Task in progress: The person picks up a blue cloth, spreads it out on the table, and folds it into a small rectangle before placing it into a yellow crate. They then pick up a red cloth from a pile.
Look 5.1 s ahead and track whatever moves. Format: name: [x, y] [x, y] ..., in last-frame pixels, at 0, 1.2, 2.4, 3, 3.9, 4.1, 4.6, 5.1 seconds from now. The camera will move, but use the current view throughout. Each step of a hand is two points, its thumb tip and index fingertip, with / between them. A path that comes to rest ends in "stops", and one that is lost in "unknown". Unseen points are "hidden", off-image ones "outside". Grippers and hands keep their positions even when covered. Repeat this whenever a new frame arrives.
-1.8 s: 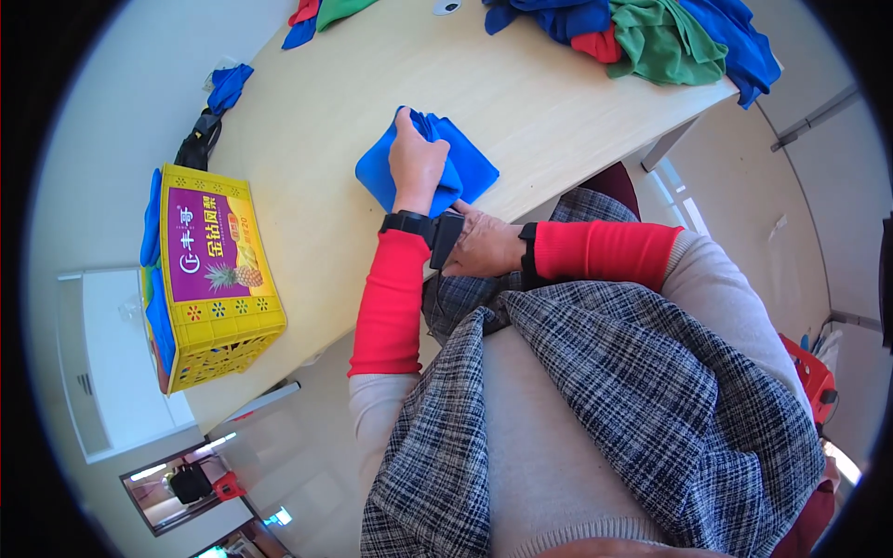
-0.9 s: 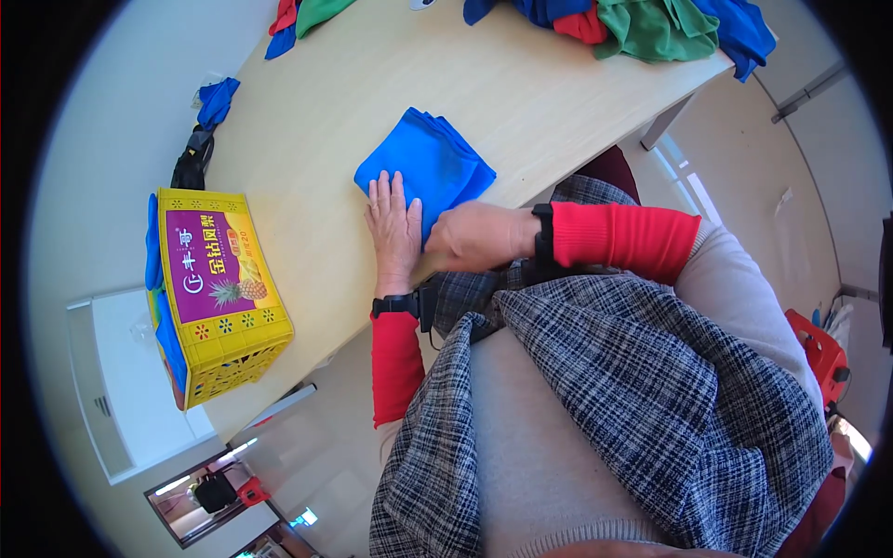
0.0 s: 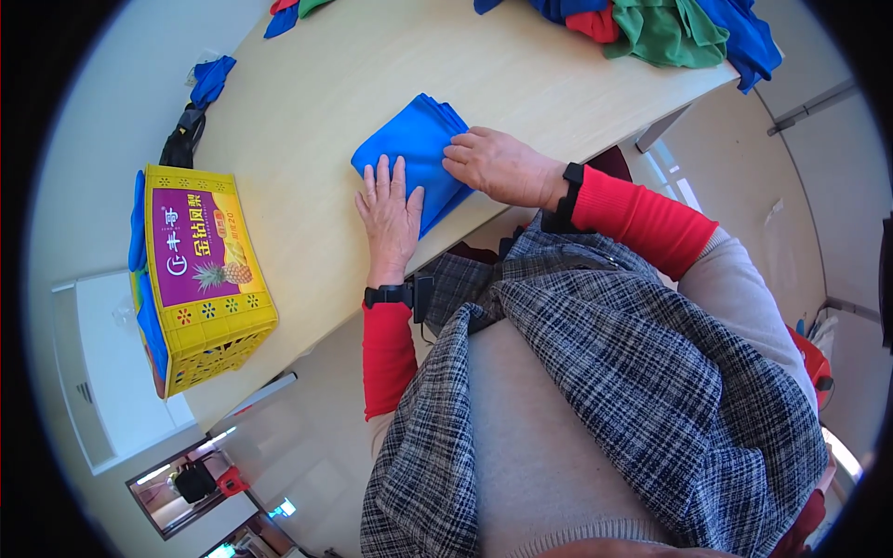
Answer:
right hand: [468, 174]/[457, 165] [412, 163]/[410, 126] [412, 159]/[410, 123] unknown

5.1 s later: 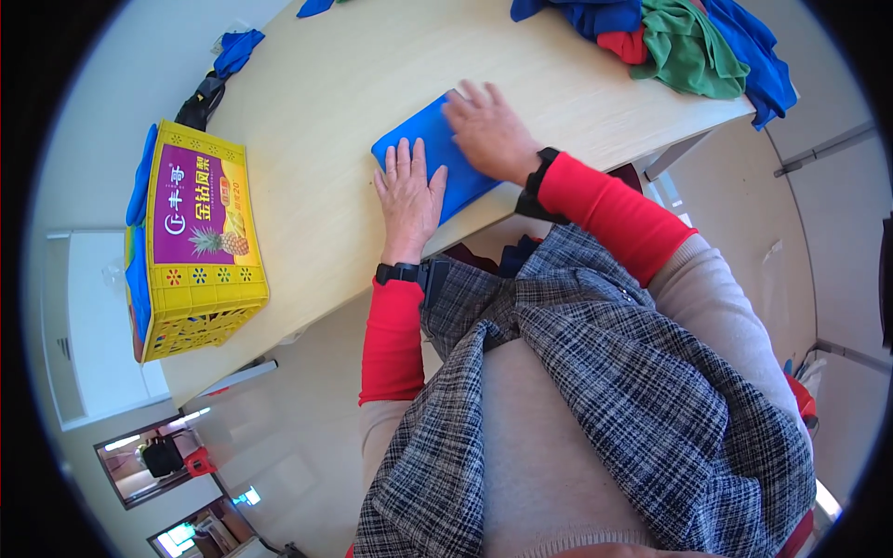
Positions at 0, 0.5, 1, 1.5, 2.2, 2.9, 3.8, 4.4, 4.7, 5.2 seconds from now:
folded blue cloth: [435, 155] [442, 153] [437, 157] [448, 155] [440, 154] [445, 149] [449, 155] stops
left hand: [442, 171]/[415, 142] [439, 171]/[415, 142] [436, 176]/[410, 147] [438, 178]/[413, 149] [437, 203]/[411, 175] [464, 197]/[450, 173] [431, 152]/[399, 134] [451, 143]/[429, 117] [440, 141]/[412, 120] [451, 127]/[433, 105]
right hand: [448, 142]/[446, 105] [421, 157]/[421, 125] [443, 140]/[444, 107] [422, 175]/[419, 140] [469, 181]/[466, 152] [445, 161]/[448, 120] [447, 156]/[471, 107] [452, 158]/[467, 111] [455, 155]/[476, 106] [454, 157]/[481, 102]

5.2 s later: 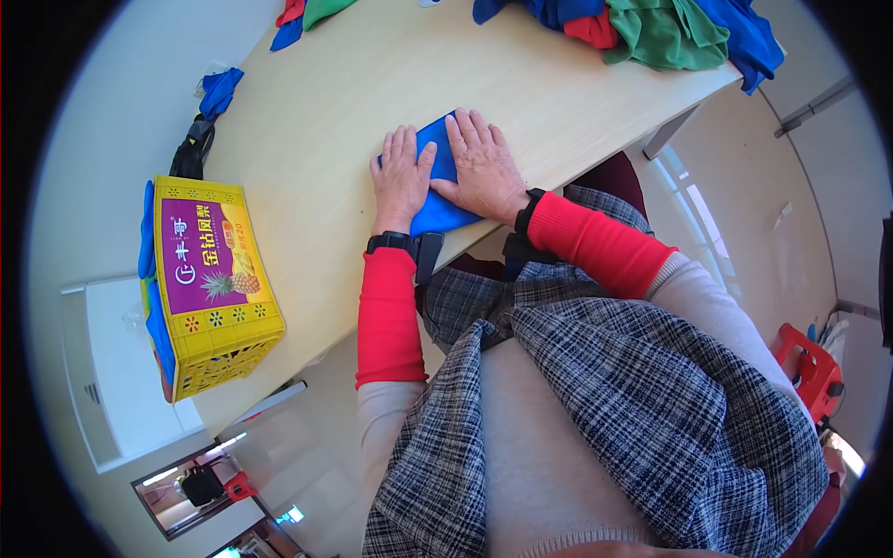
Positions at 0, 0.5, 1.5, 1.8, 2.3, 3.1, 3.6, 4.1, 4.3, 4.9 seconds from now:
folded blue cloth: [437, 172] [429, 172] [430, 168] [426, 168] [438, 174] [423, 185] [419, 185] [421, 187] [418, 184] [416, 181]
left hand: [429, 147]/[409, 127] [444, 190]/[415, 161] [437, 210]/[412, 184] [437, 209]/[409, 185] [432, 224]/[418, 194] [410, 235]/[378, 223] [408, 234]/[377, 224] [389, 232]/[366, 216] [418, 210]/[390, 186] [442, 223]/[410, 193]
right hand: [435, 177]/[452, 117] [440, 167]/[453, 119] [411, 210]/[409, 169] [413, 194]/[411, 154] [450, 158]/[449, 121] [413, 239]/[392, 200] [438, 172]/[430, 138] [454, 151]/[448, 117] [426, 180]/[416, 146] [409, 210]/[400, 171]

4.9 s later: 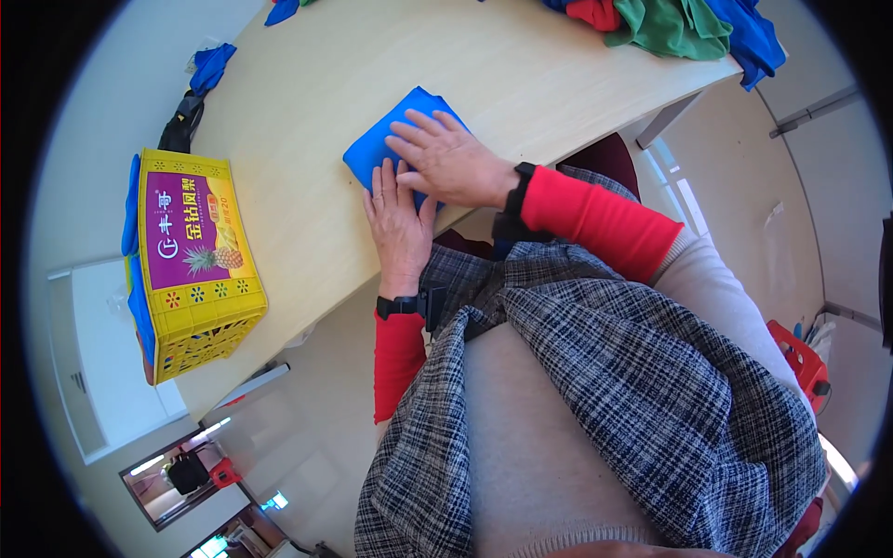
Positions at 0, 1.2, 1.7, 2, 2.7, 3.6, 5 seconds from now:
folded blue cloth: [409, 151] [408, 162] [409, 162] [409, 163] [419, 157] [419, 164] [388, 218]
left hand: [434, 194]/[403, 162] [413, 225]/[396, 190] unknown
right hand: [401, 179]/[393, 140] [407, 185]/[411, 138] unknown

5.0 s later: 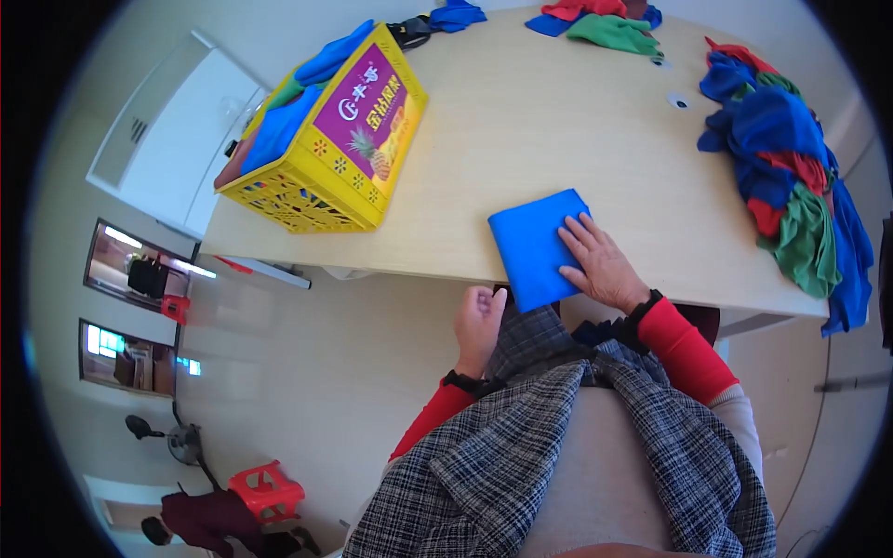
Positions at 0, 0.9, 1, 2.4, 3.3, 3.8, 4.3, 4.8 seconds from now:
folded blue cloth: [543, 248] [326, 140] [308, 124] [273, 116] [286, 111] [299, 115] [293, 114] [292, 115]
left hand: [506, 298]/[500, 285] [287, 148]/[300, 132] [264, 131]/[278, 119] [240, 120]/[246, 121] [265, 118]/[245, 106] [318, 131]/[317, 121] [290, 122]/[283, 115] [511, 242]/[513, 229]

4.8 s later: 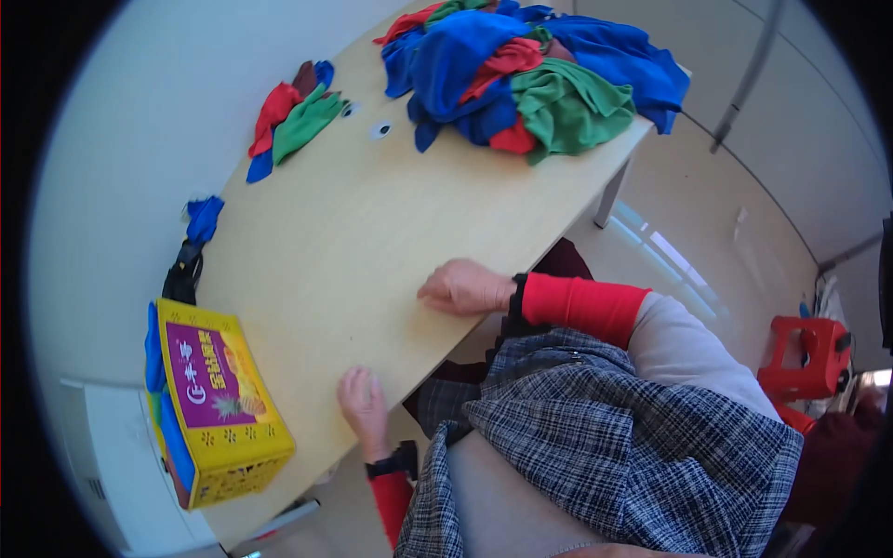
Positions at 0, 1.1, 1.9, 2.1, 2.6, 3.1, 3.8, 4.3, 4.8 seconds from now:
loose blue cloth: [453, 59] [399, 28] [397, 278] [402, 278] [401, 280] [406, 283] [327, 204] [292, 265] [367, 277]
left hand: [373, 383]/[364, 373] [409, 369]/[393, 356] [333, 359]/[333, 359] [330, 318]/[328, 316] [405, 254]/[415, 245] [344, 308]/[342, 306] [142, 224]/[141, 219] [199, 359]/[192, 346] [266, 391]/[260, 381]
right hand: [433, 303]/[431, 298] [327, 77]/[326, 72] [465, 216]/[463, 205] [472, 227]/[475, 216] [460, 283]/[453, 276] [487, 297]/[483, 286] [311, 4]/[316, 2] [269, 266]/[267, 248] [362, 349]/[351, 341]

